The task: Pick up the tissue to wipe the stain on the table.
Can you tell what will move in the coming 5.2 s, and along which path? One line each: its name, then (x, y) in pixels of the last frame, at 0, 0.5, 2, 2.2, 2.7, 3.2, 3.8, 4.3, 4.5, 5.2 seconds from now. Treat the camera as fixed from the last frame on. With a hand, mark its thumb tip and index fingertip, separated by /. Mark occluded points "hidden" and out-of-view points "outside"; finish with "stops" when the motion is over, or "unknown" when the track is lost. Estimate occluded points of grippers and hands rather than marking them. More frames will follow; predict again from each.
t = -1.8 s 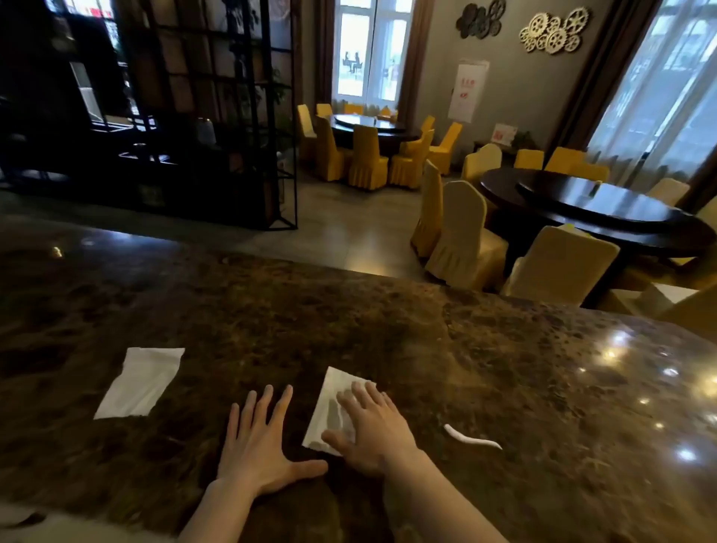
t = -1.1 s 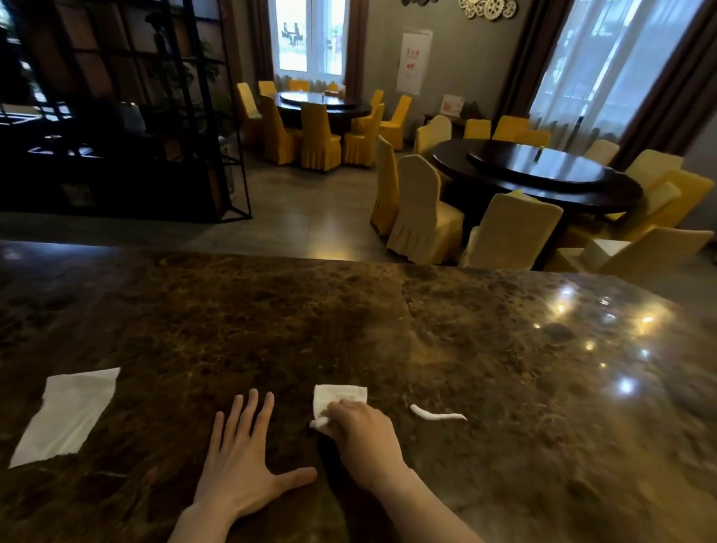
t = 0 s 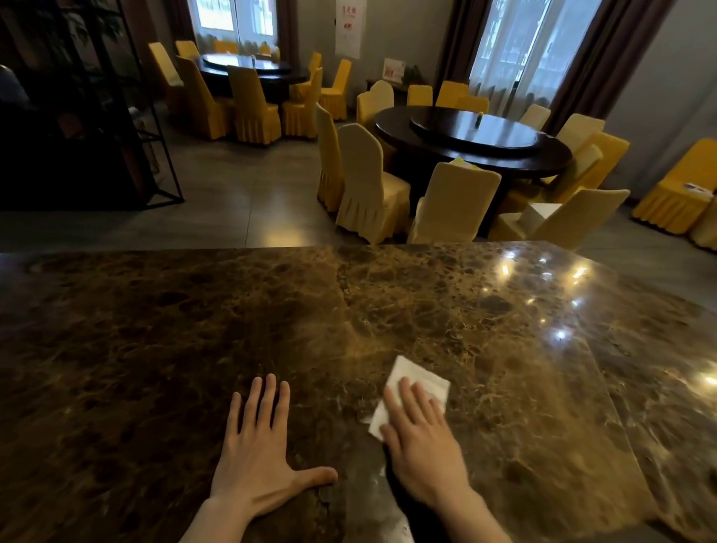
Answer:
white paper tissue: (410, 389) (380, 392) (452, 388) (401, 399) (475, 397) (446, 398) (442, 400) (437, 410) (424, 425) (470, 409)
right hand: (387, 420)/(392, 381) (364, 429)/(363, 387) (450, 432)/(444, 397) (401, 449)/(390, 412) (477, 420)/(467, 414) (448, 421)/(439, 407) (440, 405)/(440, 404) (440, 419)/(433, 418) (421, 433)/(425, 441) (479, 420)/(469, 412)

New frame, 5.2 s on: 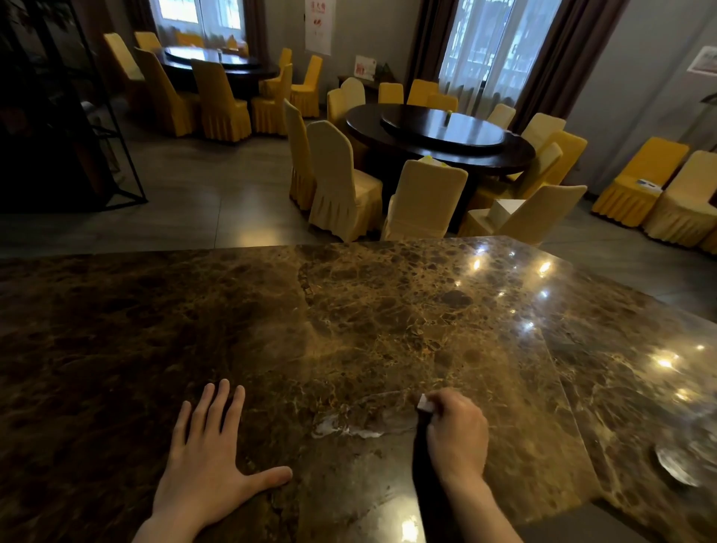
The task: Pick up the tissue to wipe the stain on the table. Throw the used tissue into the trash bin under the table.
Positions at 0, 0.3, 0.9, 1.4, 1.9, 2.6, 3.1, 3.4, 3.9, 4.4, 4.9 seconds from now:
white paper tissue: (426, 403) (380, 415) (384, 397) (389, 403) (369, 403) (332, 398) (339, 406) (440, 376) (397, 396) (387, 394) (432, 391)
right hand: (435, 413)/(425, 406) (384, 423)/(380, 421) (391, 419)/(377, 408) (389, 426)/(382, 429) (370, 429)/(361, 426) (330, 420)/(326, 431) (357, 427)/(344, 422) (453, 396)/(441, 374) (404, 407)/(396, 404) (394, 400)/(384, 399) (443, 403)/(433, 396)

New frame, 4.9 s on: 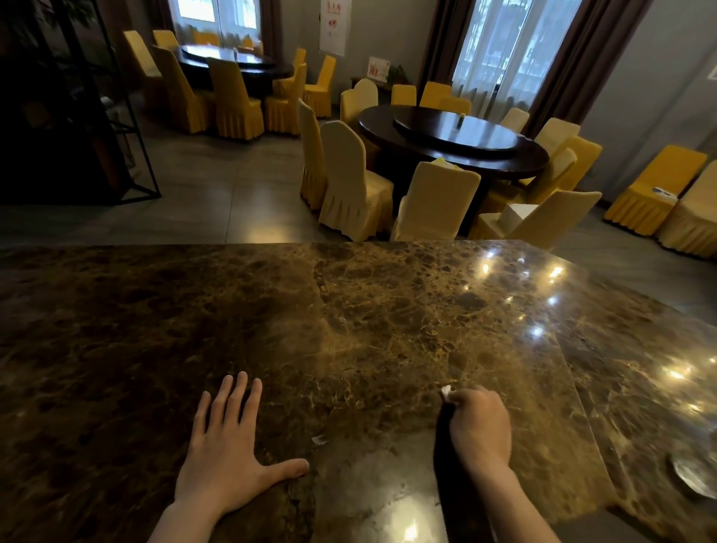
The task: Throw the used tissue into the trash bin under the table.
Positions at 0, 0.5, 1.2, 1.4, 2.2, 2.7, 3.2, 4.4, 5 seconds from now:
white paper tissue: (447, 392) (442, 391) (356, 431) (481, 391) (343, 414) (406, 385) (447, 383) (367, 402) (346, 400)
right hand: (458, 404)/(447, 397) (450, 401)/(441, 395) (360, 433)/(357, 432) (494, 408)/(484, 395) (350, 413)/(349, 417) (412, 398)/(403, 391) (451, 390)/(443, 395) (371, 412)/(363, 405) (350, 414)/(340, 397)

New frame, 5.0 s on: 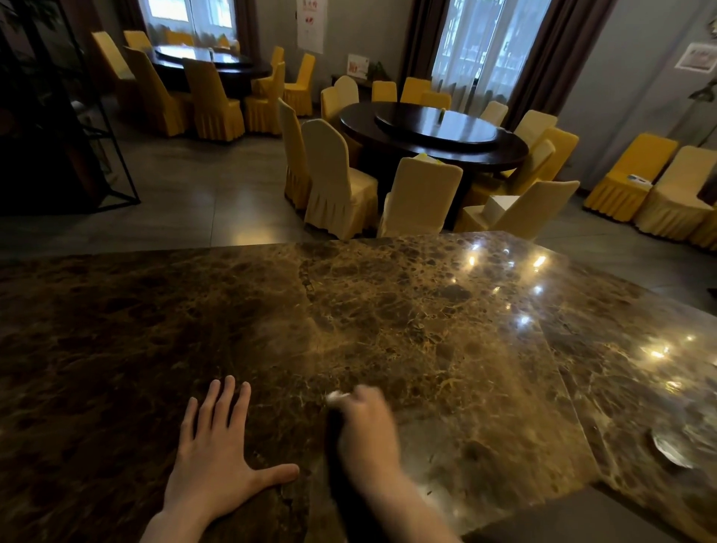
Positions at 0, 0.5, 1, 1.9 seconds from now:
white paper tissue: (336, 397) (362, 385) (426, 385) (376, 442)
right hand: (341, 411)/(329, 395) (364, 393)/(358, 391) (435, 388)/(428, 394) (379, 446)/(368, 436)

